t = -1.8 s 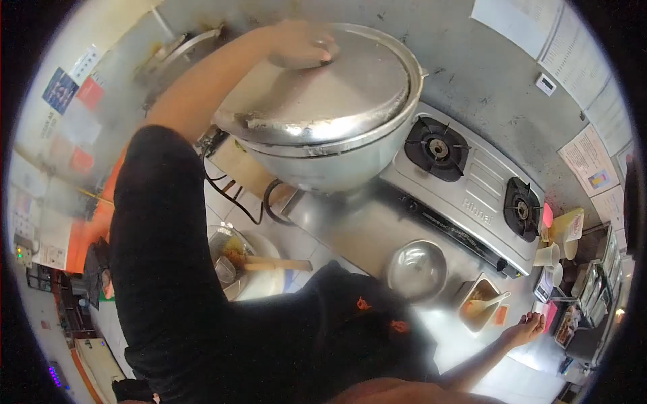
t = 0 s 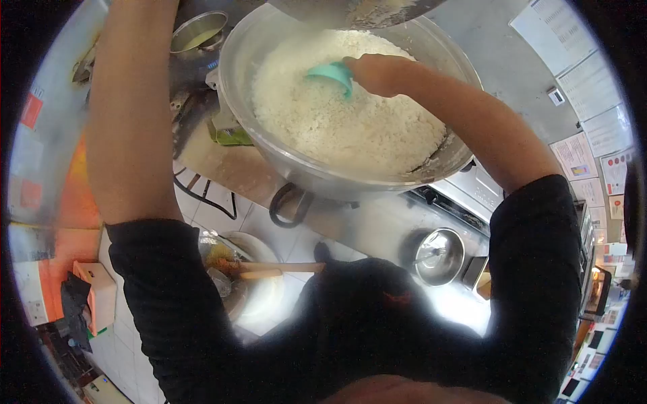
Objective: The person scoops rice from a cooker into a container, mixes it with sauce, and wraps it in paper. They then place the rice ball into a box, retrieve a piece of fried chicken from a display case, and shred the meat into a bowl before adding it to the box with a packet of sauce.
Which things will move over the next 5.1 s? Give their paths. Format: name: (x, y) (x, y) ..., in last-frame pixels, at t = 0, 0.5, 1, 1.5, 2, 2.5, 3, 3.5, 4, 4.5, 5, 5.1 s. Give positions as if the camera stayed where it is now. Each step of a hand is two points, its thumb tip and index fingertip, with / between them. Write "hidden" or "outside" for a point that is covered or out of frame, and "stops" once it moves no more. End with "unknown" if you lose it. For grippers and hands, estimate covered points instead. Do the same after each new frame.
large metal rice cooker lid: hidden hidden hidden outside (527, 85) outside (396, 74) (377, 76) (376, 78) (364, 75) stops
teal plastic rice scoop: hidden hidden hidden (433, 110) (534, 265) (523, 292) (580, 218) (548, 149) (530, 111) (393, 51) (379, 45) (379, 45)

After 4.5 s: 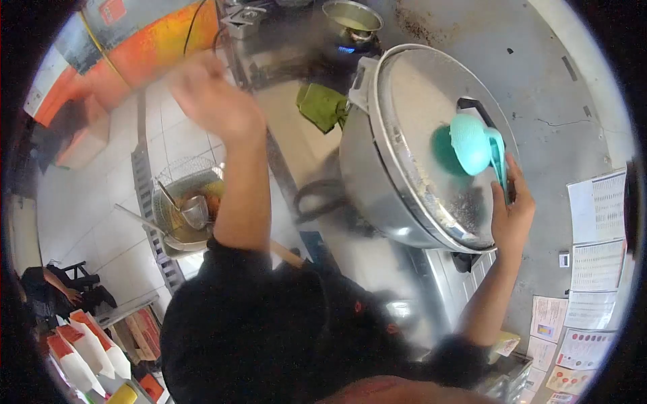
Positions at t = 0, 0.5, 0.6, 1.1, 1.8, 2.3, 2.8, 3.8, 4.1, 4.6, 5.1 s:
square steel food container: (418, 363) (418, 363) (418, 363) (418, 363) outside outside outside outside stops
white plastic rice paddle: (426, 367) (426, 367) (426, 367) (426, 367) outside outside outside outside outside stops
left hand: (203, 59)/(210, 59) (372, 223)/(363, 206) (386, 251)/(383, 236) (386, 314)/(390, 309) outside outside outside outside outside stops
right hand: (500, 185)/(511, 156) (515, 222)/(533, 203) (528, 277)/(544, 270) (412, 387)/(408, 389) outside outside outside outside outside outside outside

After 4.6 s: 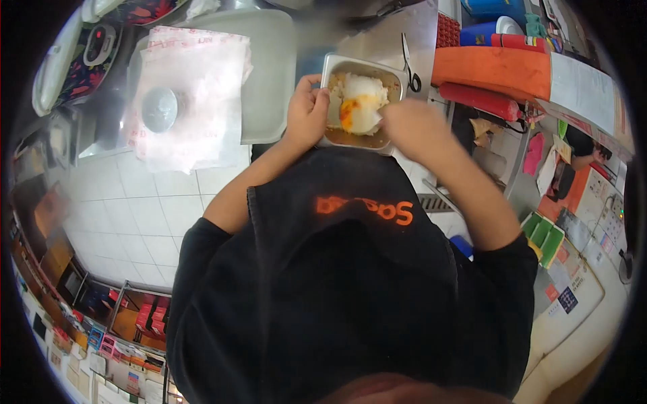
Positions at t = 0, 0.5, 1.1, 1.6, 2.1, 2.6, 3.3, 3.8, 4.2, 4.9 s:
white plastic rice paddle: (364, 116) (360, 115) (376, 111) (372, 122) (361, 124) (375, 103) (368, 114) (373, 97) (373, 123) (367, 84)
left hand: (325, 88)/(325, 81) (327, 87)/(329, 78) (331, 88)/(332, 80) (332, 87)/(334, 80) (332, 92)/(333, 83) (329, 88)/(328, 80) (330, 88)/(329, 80) (340, 81)/(342, 71) (342, 88)/(343, 83) (334, 84)/(333, 79)
right hand: (392, 122)/(396, 125) (387, 116)/(393, 115) (395, 115)/(402, 116) (391, 125)/(396, 122) (382, 128)/(387, 129) (392, 112)/(397, 113) (388, 123)/(393, 122) (396, 111)/(399, 106) (375, 129)/(389, 134) (384, 105)/(395, 104)

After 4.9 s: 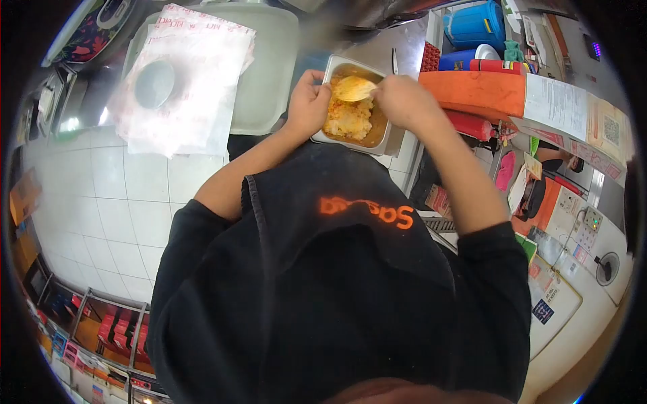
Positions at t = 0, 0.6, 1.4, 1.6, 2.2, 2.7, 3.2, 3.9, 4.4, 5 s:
square steel food container: (356, 104) (353, 101) (354, 94) (354, 94) (353, 91) (355, 105) (359, 96) (359, 93) stops
white plastic rice paddle: (359, 89) (371, 109) (370, 107) (351, 92) (359, 103) (361, 121) (359, 96) (347, 81) (368, 79) (364, 78)
left hand: (328, 86)/(328, 81) (333, 73)/(331, 69) (324, 80)/(321, 75) (323, 79)/(320, 74) (323, 71)/(321, 65) (335, 78)/(334, 74) (329, 80)/(327, 76) (326, 76)/(323, 72) (339, 60)/(335, 56) (325, 70)/(318, 66)
right hand: (375, 107)/(383, 108) (385, 111)/(392, 113) (382, 104)/(393, 103) (364, 95)/(376, 95) (386, 104)/(387, 103) (373, 120)/(380, 123) (379, 106)/(379, 105) (372, 93)/(372, 89) (393, 94)/(392, 92) (381, 85)/(383, 94)

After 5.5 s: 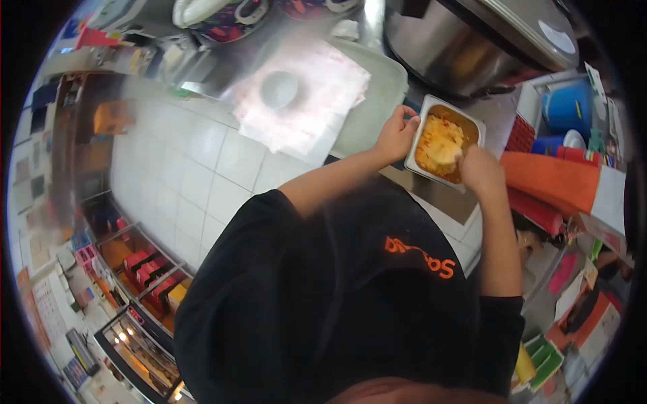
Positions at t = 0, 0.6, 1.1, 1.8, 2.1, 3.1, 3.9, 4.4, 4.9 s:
square steel food container: (444, 143) (434, 160) stops
white plastic rice paddle: (448, 153) (447, 164) (420, 152) (420, 152) (420, 152) (420, 152) (449, 119) (444, 135) (427, 166)
small pale grey bowl: (279, 90) (285, 90) (164, 86) (175, 64) (175, 64) hidden hidden hidden hidden
sauce-stained plastic-lined bowl: hidden (140, 60) (140, 60) (140, 60) (144, 56) (202, 74) (408, 105) (419, 102) (420, 112)
left hand: (417, 119)/(411, 114) (265, 88)/(253, 78) (154, 94)/(151, 86) (131, 64)/(129, 73) (140, 61)/(143, 67) (182, 100)/(204, 61) (391, 98)/(406, 91) (412, 110)/(412, 84) (415, 122)/(402, 87)
right hand: (460, 159)/(469, 161) (456, 158)/(468, 150) (351, 131)/(365, 122) (296, 127)/(305, 118) (278, 106)/(281, 96) (209, 86)/(226, 76) (468, 143)/(468, 142) (461, 154)/(460, 146) (438, 179)/(437, 175)

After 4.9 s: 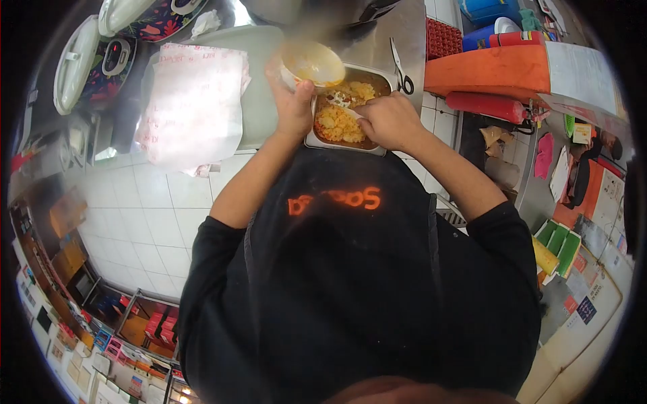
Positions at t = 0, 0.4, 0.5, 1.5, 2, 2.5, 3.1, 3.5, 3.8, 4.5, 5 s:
white plastic rice paddle: (351, 112) (372, 98) (376, 95) (358, 90) (356, 116) (363, 106) (360, 82) (385, 79) (349, 94) (364, 96) (363, 108)
sauce-stained plastic-lined bowl: (311, 67) (282, 67) (286, 71) (302, 98) (309, 95) (292, 78) (344, 82) (332, 91) (341, 93) (332, 89) (323, 97)
left hand: (306, 81)/(285, 51) (254, 68)/(275, 45) (260, 71)/(277, 49) (279, 100)/(284, 68) (289, 98)/(287, 74) (262, 71)/(279, 55) (330, 72)/(333, 57) (308, 85)/(326, 63) (336, 102)/(323, 65) (319, 94)/(316, 61) (307, 105)/(308, 69)
right hand: (366, 120)/(364, 116) (384, 108)/(382, 97) (388, 106)/(386, 95) (388, 106)/(386, 96) (374, 133)/(375, 130) (380, 116)/(377, 107) (389, 125)/(383, 101) (411, 119)/(407, 101) (379, 99)/(374, 113) (394, 99)/(390, 114) (395, 110)/(390, 123)

